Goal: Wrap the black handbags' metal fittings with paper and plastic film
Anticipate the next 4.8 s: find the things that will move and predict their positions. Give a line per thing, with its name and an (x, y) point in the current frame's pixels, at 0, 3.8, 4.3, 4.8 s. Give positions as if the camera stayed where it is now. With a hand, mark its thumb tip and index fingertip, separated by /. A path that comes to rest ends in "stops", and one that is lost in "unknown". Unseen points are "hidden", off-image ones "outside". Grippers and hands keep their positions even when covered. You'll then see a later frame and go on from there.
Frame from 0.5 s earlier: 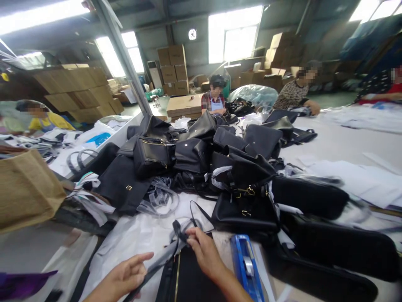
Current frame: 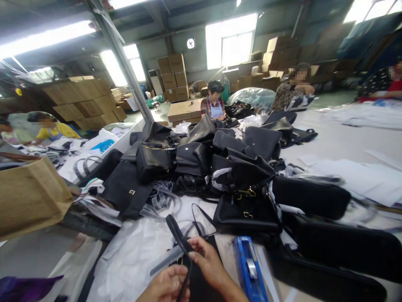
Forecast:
black handbag with gold zipper and long strap: (200, 277) (193, 292) (193, 292) (193, 287)
right hand: (192, 255)/(188, 246) outside unknown

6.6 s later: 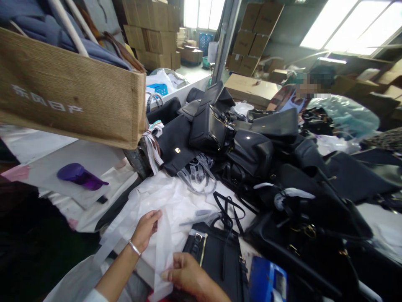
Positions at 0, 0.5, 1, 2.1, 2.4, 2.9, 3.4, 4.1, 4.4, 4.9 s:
black handbag with gold zipper and long strap: (217, 262) (217, 262) (217, 262) (211, 277) (217, 280) (217, 280) (217, 277) (217, 274) (217, 272) (217, 269)
translucent plastic film sleeve: (163, 252) (176, 250) (213, 290) (206, 260) (206, 259) (208, 263) (211, 251) (216, 248) (215, 242) (219, 234)
left hand: (164, 213)/(162, 218) (168, 215)/(164, 216) (213, 276)/(212, 270) (211, 263)/(203, 261) (209, 263)/(202, 260) (217, 266)/(209, 262) (216, 254)/(211, 256) (218, 242)/(215, 260) (217, 239)/(212, 254) (218, 232)/(213, 246)
right hand: (159, 277)/(165, 273) (187, 279)/(192, 280) (213, 277)/(213, 272) (225, 253)/(230, 253) (233, 240)/(231, 241) (232, 237)/(231, 238) (226, 243)/(222, 239) (227, 241)/(221, 244) (232, 229)/(225, 231) (232, 226)/(225, 225)

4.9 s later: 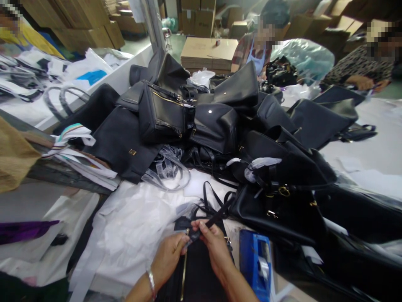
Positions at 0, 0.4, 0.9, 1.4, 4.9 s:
black handbag with gold zipper and long strap: (198, 270) (199, 260) (199, 255) (199, 244) outside
translucent plastic film sleeve: (190, 237) (190, 243) (180, 241) (169, 247) outside
left hand: (189, 236)/(186, 251) (193, 242)/(196, 249) (181, 241)/(186, 246) (170, 243)/(172, 252) unknown
right hand: (201, 224)/(196, 223) (212, 227)/(203, 223) (210, 230)/(205, 230) (217, 253)/(208, 248) outside

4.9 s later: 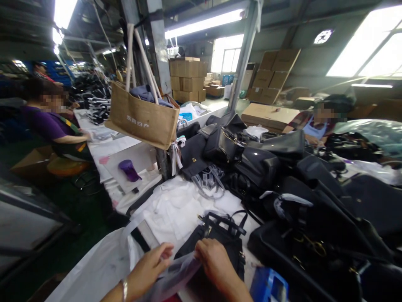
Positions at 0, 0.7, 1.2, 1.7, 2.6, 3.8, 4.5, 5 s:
black handbag with gold zipper and long strap: (217, 256) (211, 247) (216, 249) (211, 246) (208, 251) (213, 247) (218, 245) (219, 244)
translucent plastic film sleeve: (176, 275) (176, 248) (184, 247) (163, 226) (173, 239) (185, 237) (196, 225) (194, 226)
right hand: (200, 253)/(198, 258) (194, 249)/(193, 247) (192, 254)/(188, 240) (193, 240)/(190, 232) (194, 238)/(201, 244) (197, 248)/(202, 246) (203, 229)/(205, 231) (205, 223)/(201, 225)

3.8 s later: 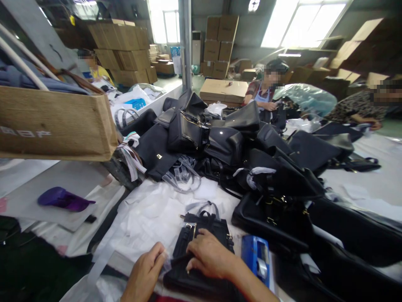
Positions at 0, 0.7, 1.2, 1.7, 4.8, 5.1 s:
black handbag with gold zipper and long strap: (201, 256) (205, 247) (206, 249) (209, 249) (179, 275) (193, 277)
translucent plastic film sleeve: (165, 264) (178, 238) (174, 245) (175, 247) (193, 286) (169, 290)
left hand: (168, 252)/(166, 265) (174, 230)/(174, 238) (169, 251)/(172, 247) (172, 238)/(175, 238) (185, 270)/(190, 272) (164, 275)/(167, 284)
right hand: (183, 269)/(189, 260) (186, 239)/(189, 239) (186, 234)/(182, 235) (189, 226)/(189, 228) outside (178, 263)/(175, 266)

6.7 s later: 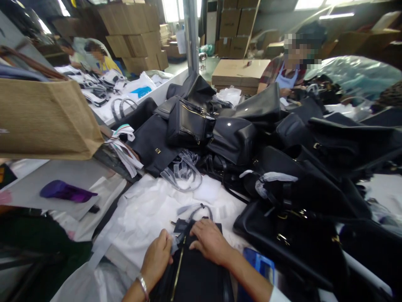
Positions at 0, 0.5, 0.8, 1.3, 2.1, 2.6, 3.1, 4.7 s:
black handbag with gold zipper and long strap: (198, 268) (200, 261) (201, 256) (201, 255) (201, 249) stops
translucent plastic film sleeve: (173, 244) (179, 235) (179, 229) (184, 225) (192, 212) (187, 215) (186, 213) (194, 214)
left hand: (169, 236)/(170, 244) (178, 229)/(177, 237) (179, 224)/(177, 232) (184, 220)/(183, 227) (189, 213)/(189, 217) (183, 217)/(184, 220) (184, 216)/(184, 220) (194, 211)/(195, 218)
right hand: (191, 245)/(193, 235) (190, 236)/(186, 229) (197, 224)/(192, 216) (201, 219)/(199, 218) (204, 210)/(194, 203) (190, 217)/(188, 217) (190, 216)/(188, 216) (197, 217)/(194, 210)

